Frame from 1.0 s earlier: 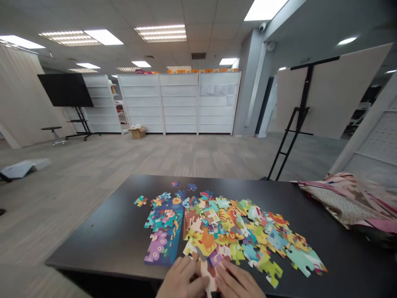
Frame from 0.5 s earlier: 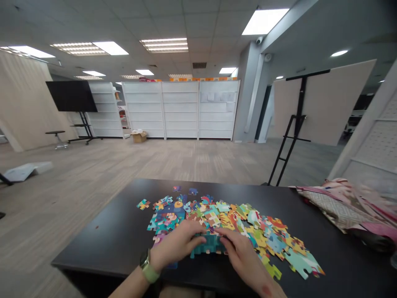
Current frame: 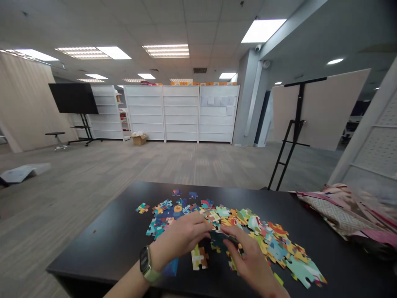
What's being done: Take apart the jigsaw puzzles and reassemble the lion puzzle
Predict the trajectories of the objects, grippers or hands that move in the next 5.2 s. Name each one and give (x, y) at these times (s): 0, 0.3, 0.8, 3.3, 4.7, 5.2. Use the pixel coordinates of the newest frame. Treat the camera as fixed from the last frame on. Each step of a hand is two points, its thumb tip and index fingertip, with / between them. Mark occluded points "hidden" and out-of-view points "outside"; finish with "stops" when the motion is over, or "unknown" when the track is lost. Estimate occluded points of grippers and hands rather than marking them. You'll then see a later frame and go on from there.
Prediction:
left hand: (210, 235)/(215, 234) (207, 241)/(209, 236) (210, 251)/(209, 248) outside/(210, 268) (205, 266)/(218, 268) (208, 265)/(218, 269)
right hand: (226, 240)/(219, 232) (226, 244)/(224, 240) (231, 236)/(227, 234) (228, 287)/(220, 279) (225, 269)/(216, 271) (222, 242)/(220, 247)

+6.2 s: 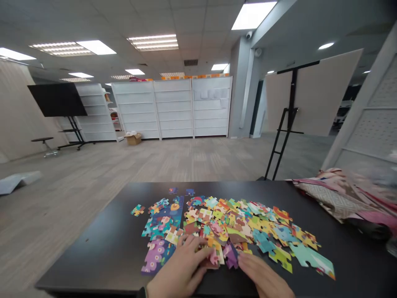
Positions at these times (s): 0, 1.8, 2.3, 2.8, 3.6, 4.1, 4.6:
colorful animal jigsaw pieces: (231, 223) (238, 222) (244, 226) (239, 220) (230, 217) (241, 214) (236, 215)
left hand: (202, 271)/(217, 258) (221, 226)/(213, 203) (225, 216)/(221, 208) (222, 208)/(220, 208) (197, 198)/(194, 192) (224, 213)/(223, 201) (163, 242)/(157, 218)
right hand: (254, 280)/(238, 266) (240, 250)/(232, 233) (232, 264)/(233, 247) (224, 255)/(216, 241) (211, 248)/(200, 231) (227, 246)/(228, 224) (191, 254)/(180, 249)

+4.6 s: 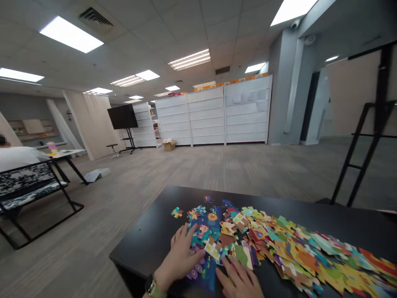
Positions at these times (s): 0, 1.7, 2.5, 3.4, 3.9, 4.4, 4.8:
colorful animal jigsaw pieces: (288, 245) (288, 245) (300, 251) (304, 249) (304, 249) (298, 246) (302, 248)
blue ocean jigsaw section: (202, 238) (249, 289) (248, 297) (237, 289) (245, 291) (250, 295) (231, 276)
left hand: (201, 254)/(194, 226) outside (280, 264)/(282, 244) outside/(249, 293) (244, 290)/(260, 279) outside/(271, 294) (222, 252)/(227, 242)

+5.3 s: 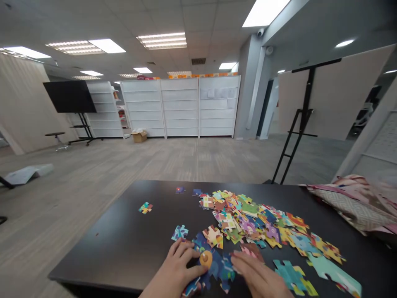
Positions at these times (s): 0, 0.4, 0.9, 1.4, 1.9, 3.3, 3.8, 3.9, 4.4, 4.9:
blue ocean jigsaw section: (208, 263) (213, 262) (194, 266) (192, 271) (187, 271) hidden hidden hidden hidden hidden
blue and orange jigsaw piece: hidden hidden hidden hidden hidden hidden hidden hidden outside (179, 272)
left hand: (196, 284)/(209, 269) (210, 278)/(214, 243) (187, 271)/(194, 253) outside/(197, 264) (176, 266)/(190, 264) unknown

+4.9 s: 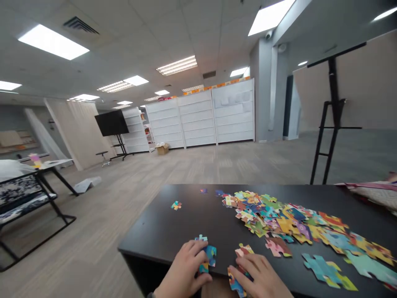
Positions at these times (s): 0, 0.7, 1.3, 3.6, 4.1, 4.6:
colorful animal jigsaw pieces: (282, 219) (276, 211) (276, 215) hidden hidden hidden
yellow and green jigsaw piece: hidden hidden hidden hidden (238, 219) (233, 175)
left hand: (210, 281)/(208, 266) (201, 248)/(209, 243) (260, 228)/(266, 227) unknown
right hand: (243, 278)/(230, 270) (252, 230)/(247, 213) (272, 268)/(286, 246) (244, 239)/(242, 236) (238, 220)/(238, 220) (229, 173)/(230, 174)

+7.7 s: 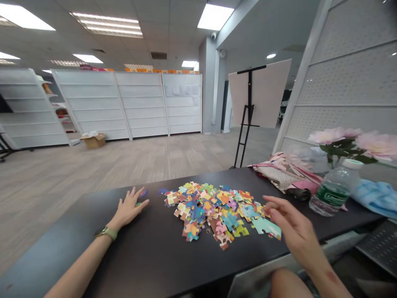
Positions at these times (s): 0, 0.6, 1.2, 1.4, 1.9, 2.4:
colorful animal jigsaw pieces: (211, 209) (197, 207) (198, 211) stops
mint green jigsaw section: (267, 227) (234, 231) (234, 235) (233, 233) hidden hidden
left hand: (148, 201)/(145, 190) (183, 237)/(185, 199) (181, 230)/(182, 200) (184, 230)/(186, 203) (183, 225)/(183, 197) (189, 230)/(188, 193)
right hand: (260, 208)/(257, 197) (200, 217)/(208, 200) (231, 227)/(228, 211) (252, 214)/(243, 211) (216, 218)/(208, 214) (186, 203)/(189, 188)

